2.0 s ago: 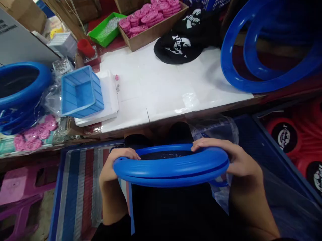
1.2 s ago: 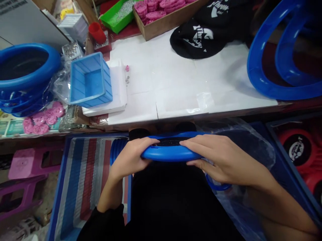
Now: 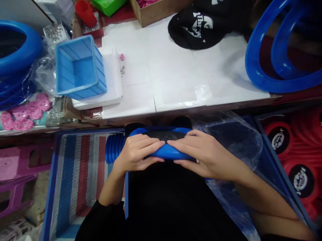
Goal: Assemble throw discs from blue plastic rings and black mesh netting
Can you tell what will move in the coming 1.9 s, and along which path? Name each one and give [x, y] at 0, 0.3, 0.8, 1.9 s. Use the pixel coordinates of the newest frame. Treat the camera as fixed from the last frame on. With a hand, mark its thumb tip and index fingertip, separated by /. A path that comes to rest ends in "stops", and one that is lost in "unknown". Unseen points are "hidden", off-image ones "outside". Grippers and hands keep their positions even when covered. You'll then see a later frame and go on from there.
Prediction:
blue throw disc with black mesh: [165, 143] [167, 142] [170, 147] [169, 139]
left hand: [164, 161]/[165, 144] [152, 161]/[156, 142] [166, 161]/[169, 142] [170, 155]/[164, 135]
right hand: [176, 160]/[167, 146] [175, 165]/[168, 143] [185, 164]/[171, 144] [179, 151]/[173, 136]

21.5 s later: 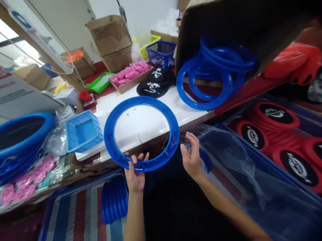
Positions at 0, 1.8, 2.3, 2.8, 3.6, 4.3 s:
blue plastic ring: [142, 133] [139, 126] [139, 124] [144, 124] [145, 124] [148, 122]
left hand: [130, 161]/[128, 155] [128, 136]/[128, 136] [156, 133]/[157, 128] [166, 133]/[168, 132] [164, 130]/[164, 132] [162, 136]/[162, 137]
right hand: [182, 146]/[184, 136] [215, 139]/[213, 139] [173, 133]/[170, 129] [169, 128]/[168, 130] [166, 127]/[170, 129] [170, 126]/[172, 128]

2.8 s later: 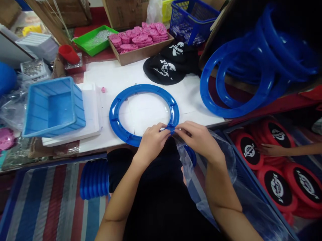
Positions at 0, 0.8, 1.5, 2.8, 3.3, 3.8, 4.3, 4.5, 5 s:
blue plastic ring: [144, 115] [145, 116] [150, 115] stops
left hand: [169, 134]/[171, 132] [167, 129]/[167, 131] [163, 136]/[163, 138] [164, 136]/[163, 140] [159, 138]/[157, 140] [164, 140]/[161, 140] [166, 134]/[168, 137] [166, 135]/[168, 137] [173, 134]/[171, 133]
right hand: [176, 130]/[173, 132] [171, 127]/[175, 130] [178, 128]/[179, 130] [175, 129]/[179, 131] [171, 132]/[179, 136] [171, 132]/[180, 136] [177, 133]/[180, 135] [178, 126]/[178, 129] [176, 130]/[176, 133]

